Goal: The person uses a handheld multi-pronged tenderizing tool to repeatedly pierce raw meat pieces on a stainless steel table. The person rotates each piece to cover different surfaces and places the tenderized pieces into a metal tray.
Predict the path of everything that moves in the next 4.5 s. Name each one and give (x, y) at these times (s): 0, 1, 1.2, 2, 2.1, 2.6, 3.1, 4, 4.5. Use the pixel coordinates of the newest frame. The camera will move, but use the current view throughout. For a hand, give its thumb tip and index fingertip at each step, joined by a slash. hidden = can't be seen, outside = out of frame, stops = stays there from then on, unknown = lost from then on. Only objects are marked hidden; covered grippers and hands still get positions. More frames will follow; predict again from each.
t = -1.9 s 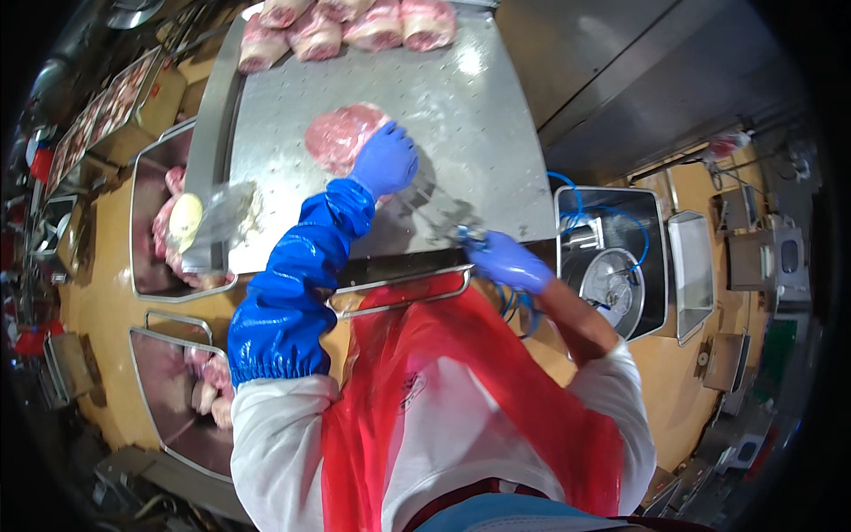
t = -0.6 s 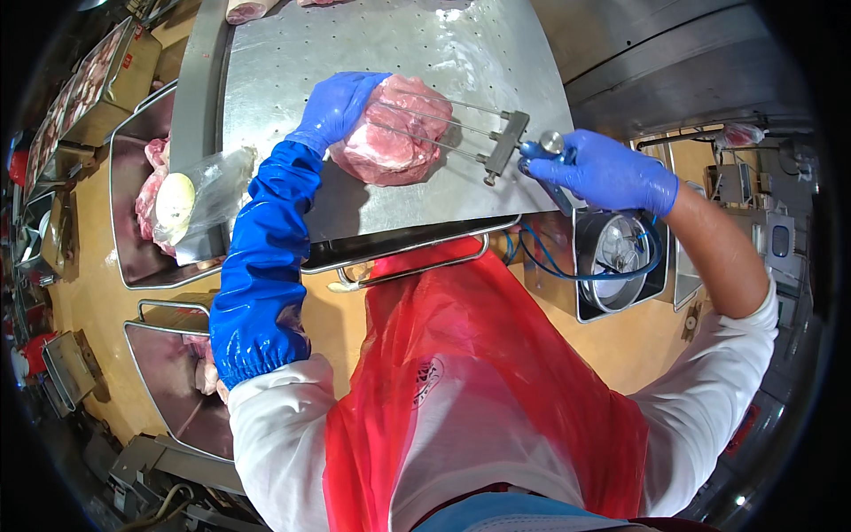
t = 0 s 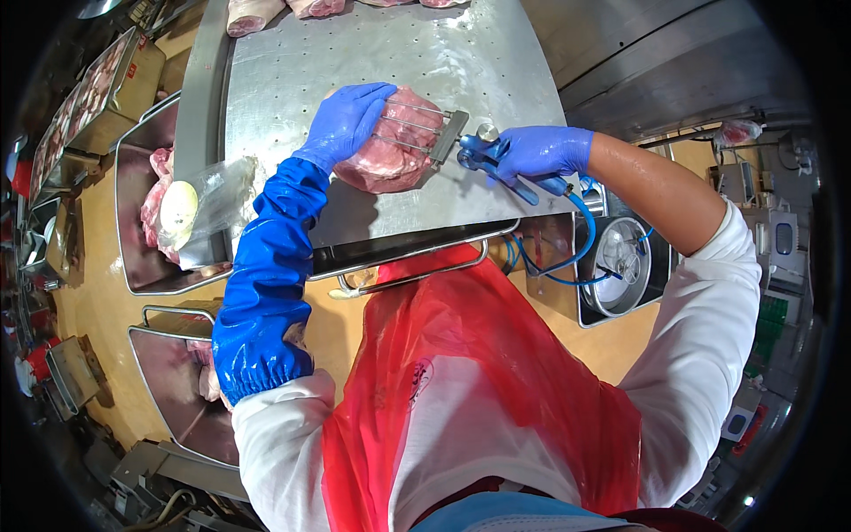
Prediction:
multi-pronged metal tenderizer with blue handle: (452, 140) (528, 175) (503, 162) (457, 158) (458, 159) (457, 159) (519, 184) (469, 178) (470, 172)
left hand: (381, 106)/(391, 89) (386, 107)/(395, 91) (388, 109)/(399, 94) (390, 115)/(399, 99) (391, 116)/(399, 100) (397, 119)/(402, 106) (391, 117)/(398, 106) (453, 160)/(459, 134) (400, 130)/(409, 107)
right hand: (501, 181)/(500, 182) (558, 200)/(558, 205) (531, 184)/(539, 190) (501, 193)/(514, 201) (502, 194)/(516, 202) (504, 197)/(509, 203) (548, 207)/(544, 205) (505, 213)/(511, 213) (507, 207)/(510, 208)

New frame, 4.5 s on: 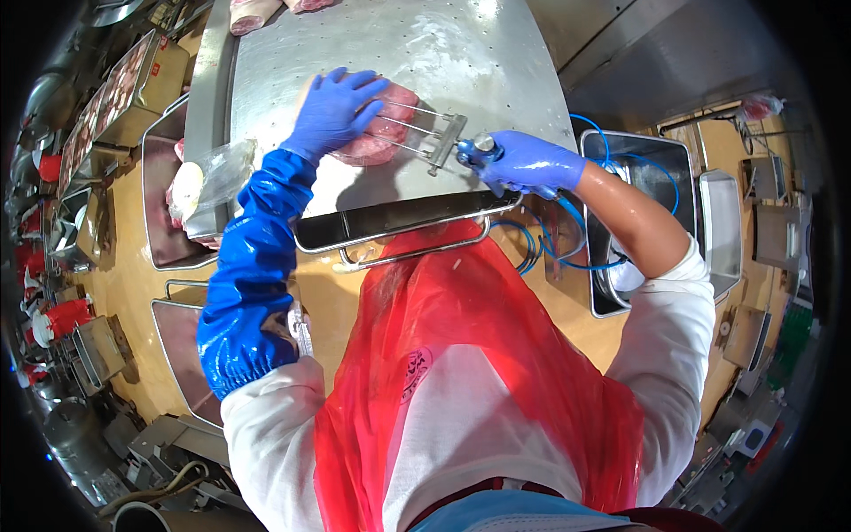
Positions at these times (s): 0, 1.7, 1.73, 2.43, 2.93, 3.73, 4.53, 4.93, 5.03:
large raw pork piece: (366, 121) (360, 118) (360, 118) (366, 118) (388, 91) (397, 88) (386, 85) stops
multi-pronged metal tenderizer with blue handle: (448, 142) (464, 148) (464, 148) (454, 147) (516, 198) (471, 138) (458, 137) stops
left hand: (379, 107)/(388, 84) (449, 143)/(454, 111) (449, 143)/(454, 111) (366, 120)/(324, 94) (379, 63)/(382, 45) (397, 69)/(404, 53) (402, 92)/(416, 71) stops
right hand: (487, 177)/(493, 179) (502, 175)/(503, 176) (503, 175)/(504, 176) (495, 179)/(484, 172) (543, 234)/(532, 204) (506, 174)/(483, 148) (489, 173)/(484, 165) (494, 175)/(493, 173) (495, 174)/(494, 172)

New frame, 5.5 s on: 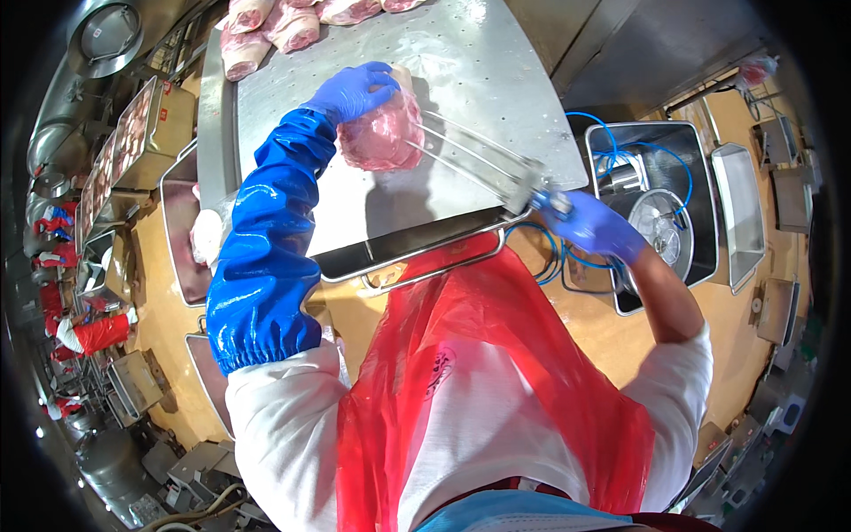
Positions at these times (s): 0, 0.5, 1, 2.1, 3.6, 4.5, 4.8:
large raw pork piece: (380, 122) (340, 162) (359, 145) (328, 139) (335, 133) (339, 130) (340, 129)
multi-pronged metal tenderizer with blue handle: (524, 188) (517, 239) (481, 215) (419, 163) (494, 202) (416, 163) (415, 163)
left hand: (390, 94)/(392, 89) (311, 109)/(336, 130) (366, 167)/(321, 113) (307, 148)/(302, 115) (343, 136)/(310, 93) (345, 135)/(318, 92) (346, 136)/(317, 91)
right hand: (550, 225)/(541, 211) (543, 276)/(528, 255) (517, 244)/(503, 234) (460, 192)/(454, 187) (519, 223)/(511, 218) (448, 198)/(455, 198) (448, 197)/(464, 204)

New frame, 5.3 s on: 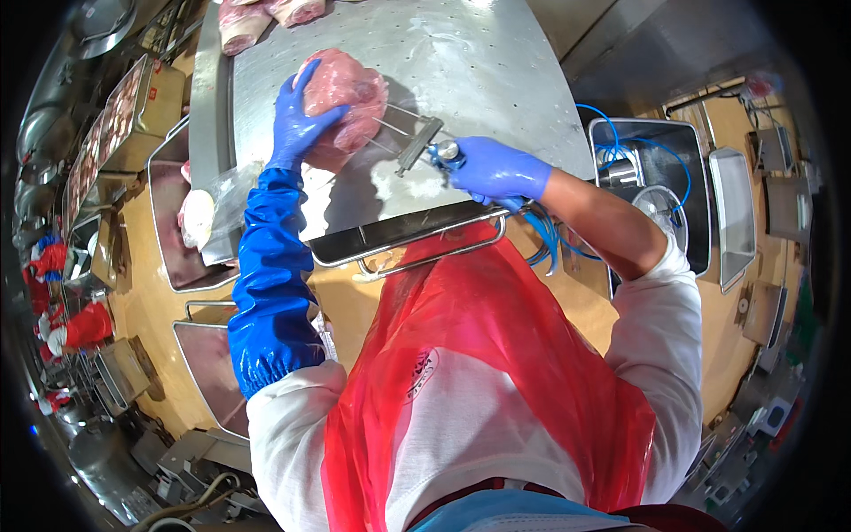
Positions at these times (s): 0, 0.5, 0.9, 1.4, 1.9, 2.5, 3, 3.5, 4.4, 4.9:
large raw pork piece: (342, 106) (333, 97) (344, 95) (343, 94) (343, 93) (350, 96) (353, 95) (347, 97) (356, 91) (356, 93)
multi-pronged metal tenderizer with blue handle: (420, 144) (483, 196) (446, 163) (424, 159) (422, 156) (474, 190) (423, 136) (451, 143) (450, 139) (475, 186)
left hand: (342, 111)/(316, 65) (316, 68)/(324, 71) (331, 69)/(338, 67) (414, 132)/(425, 113) (417, 129)/(424, 106) (350, 107)/(361, 51) (348, 114)/(371, 61) (446, 130)/(453, 113) (355, 103)/(368, 48) (365, 83)/(351, 47)
right hand: (454, 179)/(463, 183) (514, 230)/(500, 208) (473, 186)/(464, 173) (452, 195)/(455, 195) (451, 192)/(455, 197) (498, 218)/(488, 198) (454, 171)/(454, 169) (473, 181)/(477, 185) (475, 179)/(475, 173) (497, 221)/(498, 224)

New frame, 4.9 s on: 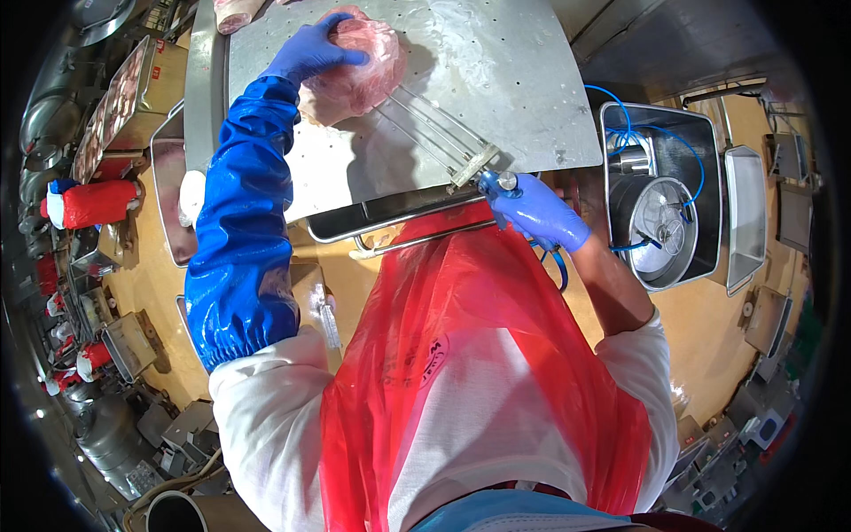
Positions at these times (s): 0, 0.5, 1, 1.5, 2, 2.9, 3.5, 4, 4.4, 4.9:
multi-pronged metal tenderizer with blue handle: (475, 166) (440, 131) (440, 134) (429, 134) (432, 124) (446, 129) (424, 124) (482, 163) (435, 120) (440, 131)
left hand: (363, 57)/(351, 20) (404, 85)/(408, 52) (436, 126)/(448, 109) (371, 50)/(360, 10) (371, 58)/(360, 16) (446, 115)/(454, 105) (375, 56)/(356, 8) (348, 84)/(364, 31) (355, 71)/(371, 24) (440, 130)/(451, 104)
right hand: (496, 205)/(497, 208) (467, 177)/(475, 182) (460, 182)/(466, 187) (453, 175)/(452, 175) (459, 165)/(462, 165) (461, 170)/(469, 179) (447, 164)/(448, 165) (503, 196)/(496, 185) (458, 158)/(467, 156) (463, 169)/(471, 178)

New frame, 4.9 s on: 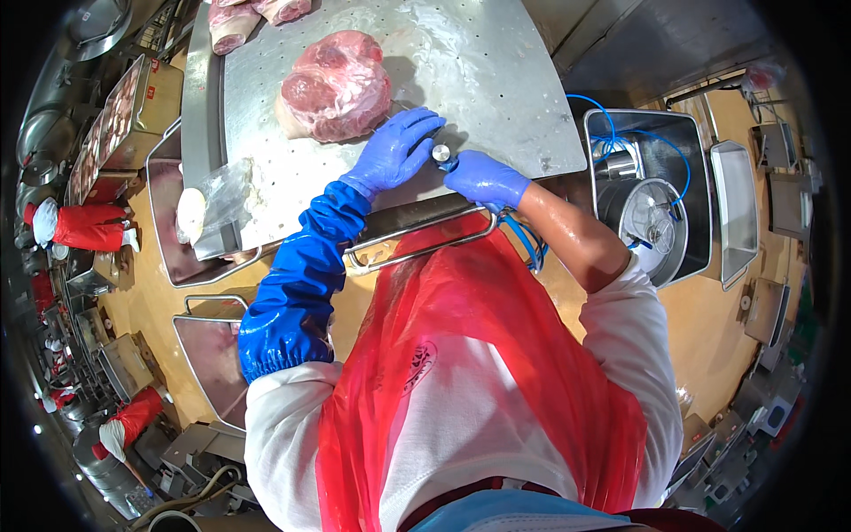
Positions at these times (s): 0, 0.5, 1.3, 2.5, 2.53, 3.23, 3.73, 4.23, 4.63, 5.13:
multi-pronged metal tenderizer with blue handle: (428, 145) (419, 139) (423, 138) (474, 177) (456, 163) (438, 144) (443, 165) (468, 165) (462, 159) (423, 132)
left hand: (429, 143)/(439, 118) (358, 87)/(347, 26) (408, 115)/(417, 80) (367, 69)/(344, 27) (366, 70)/(343, 29) (436, 127)/(442, 111) (357, 89)/(333, 31) (308, 107)/(331, 51) (317, 115)/(338, 59) (311, 113)/(330, 55)
right hand: (452, 180)/(460, 190) (443, 172)/(448, 178) (452, 179)/(459, 182) (484, 198)/(478, 181) (478, 192)/(471, 177) (457, 181)/(461, 185) (465, 201)/(464, 192) (495, 193)/(496, 180) (483, 179)/(483, 163) (460, 164)/(461, 158)

